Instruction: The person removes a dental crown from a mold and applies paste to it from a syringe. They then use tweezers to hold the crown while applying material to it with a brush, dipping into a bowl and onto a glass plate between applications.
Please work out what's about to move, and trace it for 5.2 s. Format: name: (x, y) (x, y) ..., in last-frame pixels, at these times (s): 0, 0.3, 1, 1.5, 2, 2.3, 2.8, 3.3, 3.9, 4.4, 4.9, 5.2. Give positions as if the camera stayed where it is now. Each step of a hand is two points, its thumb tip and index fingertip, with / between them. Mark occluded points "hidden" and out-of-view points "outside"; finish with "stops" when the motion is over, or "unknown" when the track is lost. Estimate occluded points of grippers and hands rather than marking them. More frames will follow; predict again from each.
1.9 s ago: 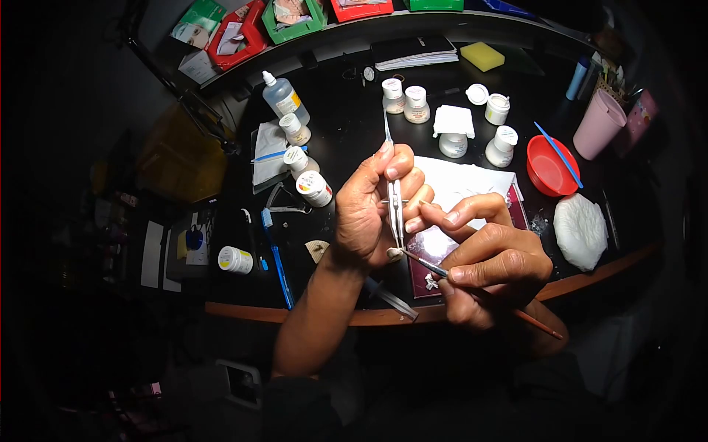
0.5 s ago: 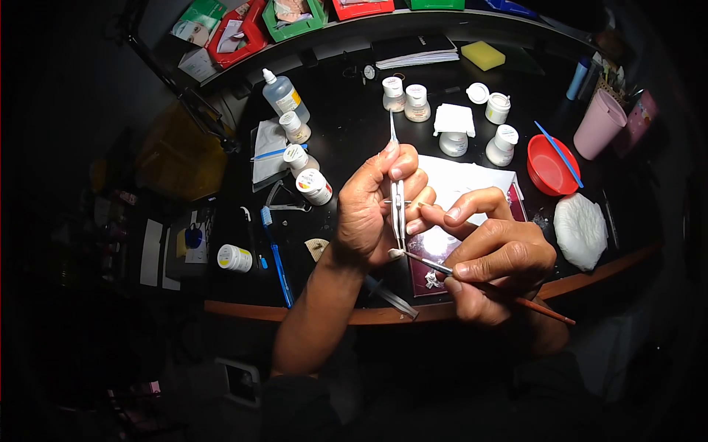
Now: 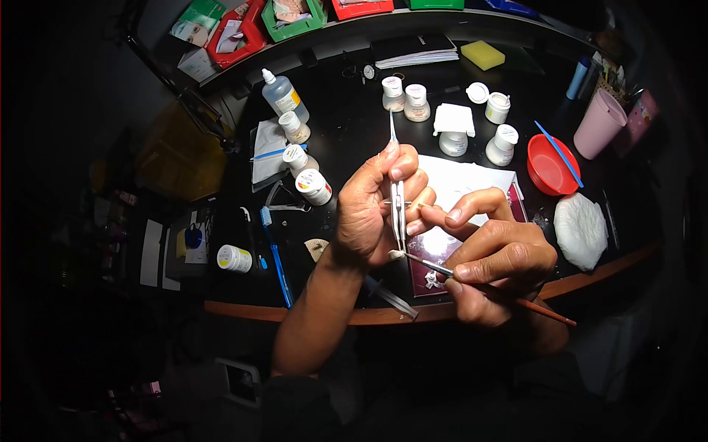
metal locking tweezers: (397, 192) (397, 192) (397, 192) (397, 193) (398, 193) (402, 192) (405, 192) (370, 169) (388, 166) (389, 170) (382, 171) (382, 170)
small white dental crown: (396, 254) (396, 255) (395, 256) (397, 256) (399, 255) (411, 254) (413, 252) (401, 217) (431, 217) (430, 219) (421, 218) (421, 220)
fine brush with wooden handle: (491, 290) (491, 290) (490, 290) (489, 290) (490, 289) (502, 278) (506, 272) (482, 259) (467, 264) (468, 265) (477, 259) (469, 268)
right hand: (447, 280)/(456, 273) (447, 280)/(456, 273) (447, 283)/(455, 273) (445, 281)/(452, 273) (447, 279)/(457, 272) (462, 271)/(477, 266) (474, 264)/(487, 260) (446, 252)/(448, 248) (432, 256)/(433, 249) (434, 259)/(433, 251) (440, 257)/(441, 250) (433, 259)/(434, 251)

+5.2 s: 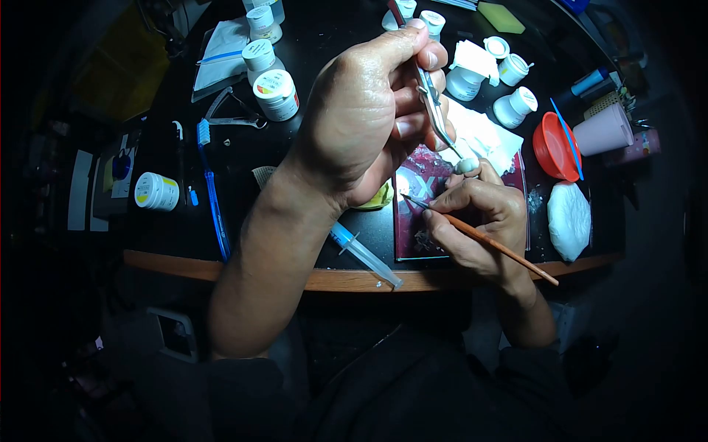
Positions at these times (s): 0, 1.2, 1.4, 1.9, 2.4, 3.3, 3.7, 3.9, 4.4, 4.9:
metal locking tweezers: (424, 77) (426, 80) (427, 82) (430, 81) (423, 81) (452, 113) (447, 110) stops
small white dental crown: (468, 166) (473, 165) (473, 166) (478, 166) (464, 165) (447, 202) (449, 191) (446, 191) stops
fine brush with wooden handle: (481, 238) (488, 227) (486, 231) (483, 229) (497, 227) (583, 230) (586, 225) (583, 224) (577, 225) (575, 225)
left hand: (410, 23)/(429, 67) (408, 24)/(437, 67) (410, 25)/(437, 68) (398, 40)/(432, 55) (410, 21)/(427, 64) (444, 37)/(458, 90) (437, 32)/(451, 85) stops
right hand: (435, 217)/(439, 207) (441, 212)/(446, 209) (437, 213)/(443, 210) (437, 212)/(441, 207) (448, 214)/(452, 209) (544, 221)/(553, 217) (549, 212)/(564, 214) (544, 210)/(559, 211) (534, 214)/(548, 215) (535, 215)/(549, 215)

